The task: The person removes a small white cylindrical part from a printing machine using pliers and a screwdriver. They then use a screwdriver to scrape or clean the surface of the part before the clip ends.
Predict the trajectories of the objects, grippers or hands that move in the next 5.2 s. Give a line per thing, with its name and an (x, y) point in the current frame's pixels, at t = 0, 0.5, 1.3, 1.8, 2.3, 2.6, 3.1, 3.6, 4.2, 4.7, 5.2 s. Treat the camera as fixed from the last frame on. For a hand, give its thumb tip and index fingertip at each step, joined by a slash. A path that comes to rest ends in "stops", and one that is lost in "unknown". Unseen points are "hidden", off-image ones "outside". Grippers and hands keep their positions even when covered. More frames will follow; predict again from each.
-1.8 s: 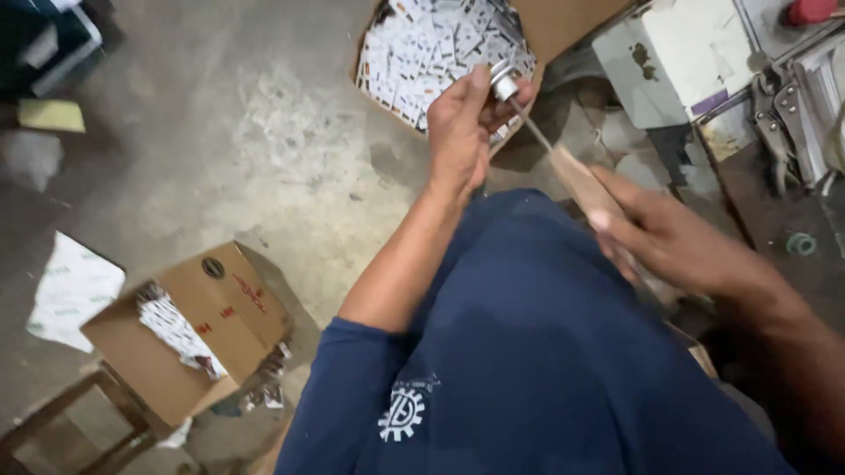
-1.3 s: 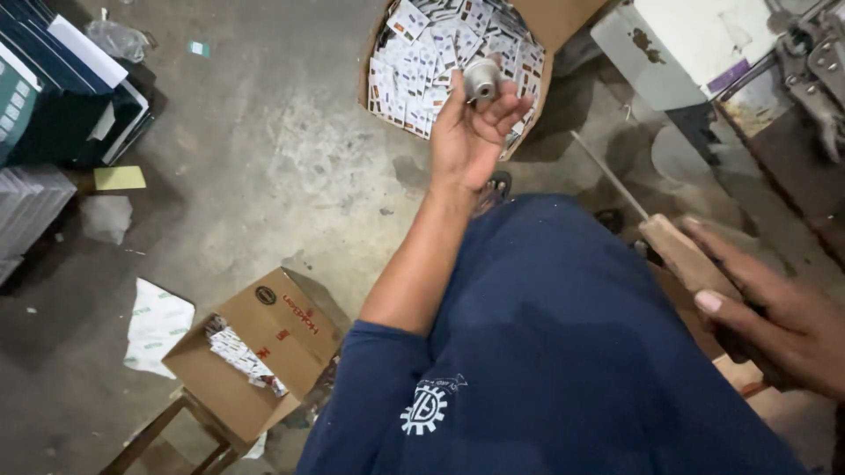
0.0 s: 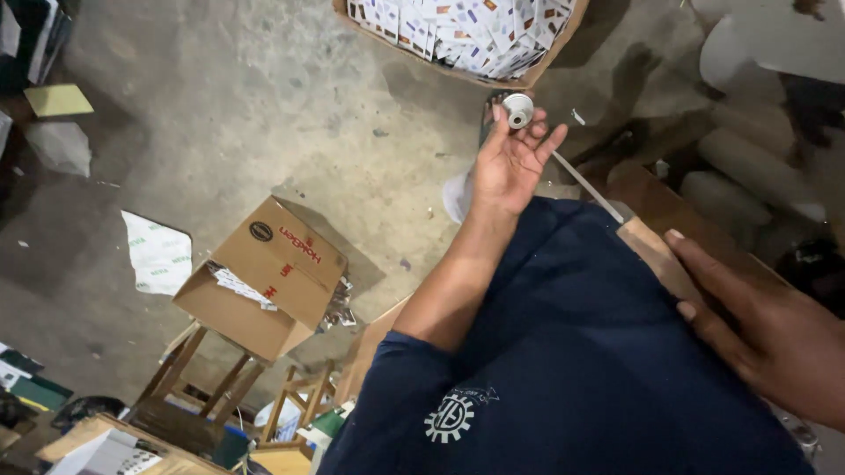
small silver-white cylindrical part: (518, 111) (499, 126) (506, 130) (513, 117) (537, 94) (575, 88) (635, 71) outside outside outside outside
thin metal file with wooden handle: (647, 244) (623, 236) (602, 221) (607, 212) (631, 204) (665, 222) (713, 227) outside outside (838, 130) (844, 128)
left hand: (497, 111)/(526, 97) (482, 130)/(506, 112) (489, 135)/(513, 115) (505, 119)/(515, 97) (529, 104)/(542, 70) (561, 98)/(583, 56) (620, 83)/(643, 39) outside outside outside outside
right hand: (677, 310)/(677, 235) (675, 300)/(657, 235) (639, 293)/(630, 218) (654, 287)/(634, 203) (665, 285)/(668, 200) (673, 308)/(687, 203) (713, 310)/(755, 214) (837, 275)/outside (810, 228)/outside (784, 208)/outside (790, 204)/outside

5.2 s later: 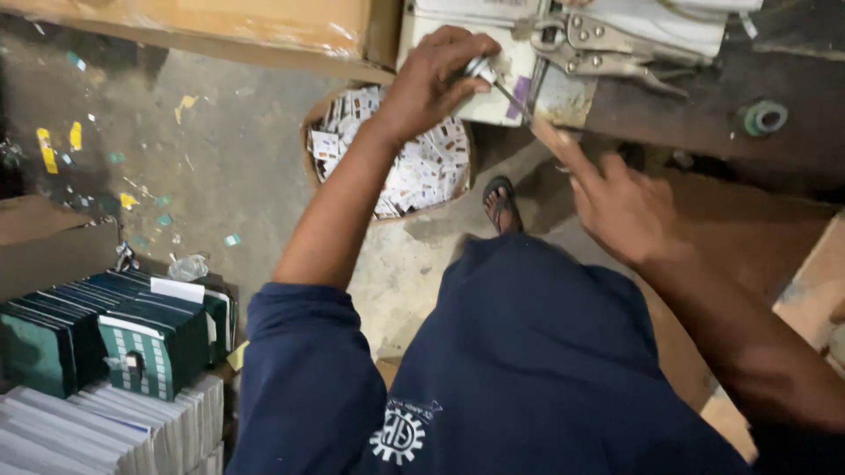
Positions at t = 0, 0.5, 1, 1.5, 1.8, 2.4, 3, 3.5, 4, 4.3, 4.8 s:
small silver-white cylindrical part: (482, 70) (482, 68) (479, 64) (476, 66) (472, 63) stops
thin metal file with wooden handle: (553, 140) (554, 148) (561, 141) (566, 150) (556, 133) (554, 137) (566, 147) (549, 141) (554, 129) (559, 133) (554, 157)
left hand: (488, 89)/(492, 46) (488, 86)/(490, 44) (482, 79)/(483, 39) (482, 83)/(486, 41) (483, 88)/(484, 48) (479, 74)/(482, 38) (477, 79)/(480, 38) (479, 80)/(484, 41) (475, 71)/(481, 36) stops
right hand: (582, 194)/(568, 139) (581, 189)/(577, 130) (592, 193)/(571, 135) (588, 189)/(572, 133) (578, 189)/(568, 129) (583, 180)/(558, 120) (587, 180)/(577, 127) (579, 173)/(582, 134) (579, 169)/(584, 121) (600, 172)/(584, 123) (578, 180)/(563, 197)

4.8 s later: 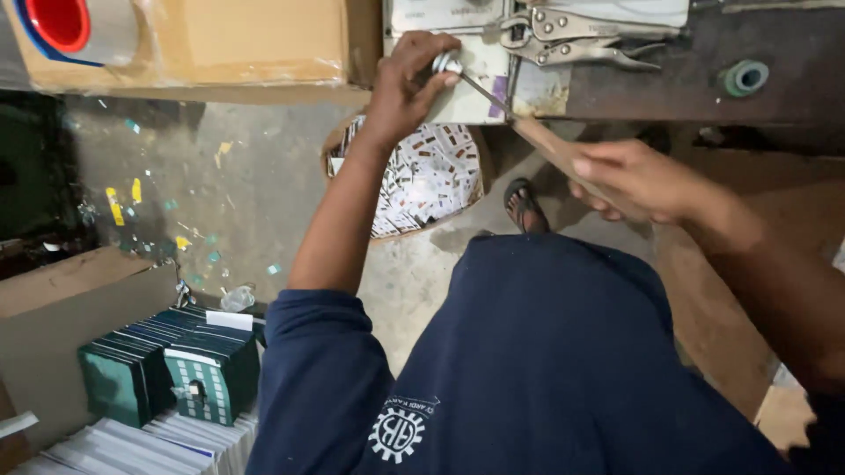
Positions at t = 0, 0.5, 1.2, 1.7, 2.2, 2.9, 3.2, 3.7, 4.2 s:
small silver-white cylindrical part: (448, 65) (449, 63) (446, 62) (447, 56) (468, 213) (447, 300) (455, 303) (464, 311) (470, 315)
thin metal file with wooden handle: (545, 142) (536, 113) (539, 123) (628, 186) (523, 193) (424, 268) (436, 281) (441, 294) (446, 303)
left hand: (454, 78)/(453, 43) (457, 77)/(455, 45) (453, 70)/(450, 33) (456, 66)/(456, 29) (450, 227)/(467, 182) (447, 306)/(449, 282) (451, 311)/(453, 288) (465, 316)/(468, 300) (470, 319)/(477, 314)
right hand: (570, 162)/(562, 181) (582, 152)/(555, 101) (566, 150)/(560, 102) (669, 219)/(644, 217) (474, 258)/(500, 221) (448, 309)/(438, 284) (458, 311)/(451, 284) (464, 317)/(456, 296) (471, 324)/(460, 302)

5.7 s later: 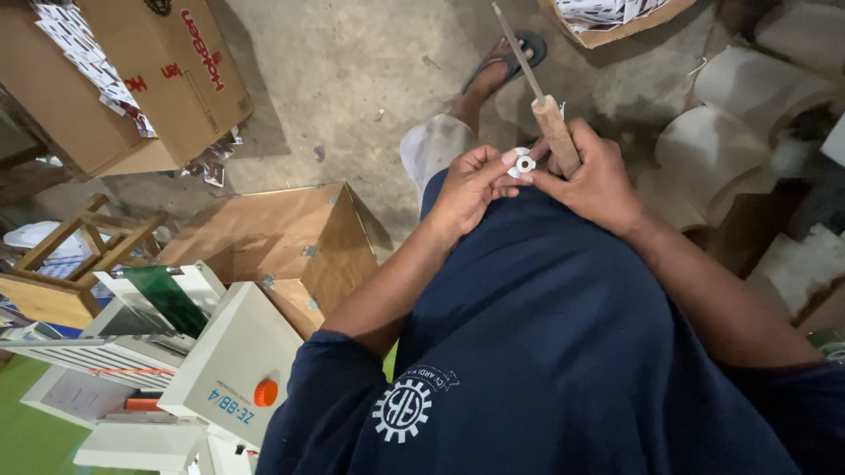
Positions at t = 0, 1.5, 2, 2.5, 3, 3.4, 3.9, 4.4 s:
small silver-white cylindrical part: (522, 162) (523, 162) (621, 149) (816, 178) (812, 185) (784, 178) (792, 160) (787, 159)
thin metal file with wooden handle: (549, 119) (547, 137) (759, 176) (836, 290) (809, 296) (810, 280) stops
left hand: (505, 155)/(504, 162) (509, 156)/(509, 157) (607, 141)/(640, 116) (816, 167)/outside (808, 175)/outside (776, 173)/(829, 142) (789, 154)/(844, 117) (786, 150)/(839, 117)
right hand: (528, 173)/(554, 152) (530, 177)/(548, 142) (695, 192)/(742, 195) (760, 283)/(787, 294) (737, 293)/(754, 305) (739, 280)/(765, 291) (742, 280)/(771, 291) (744, 284)/(778, 295)

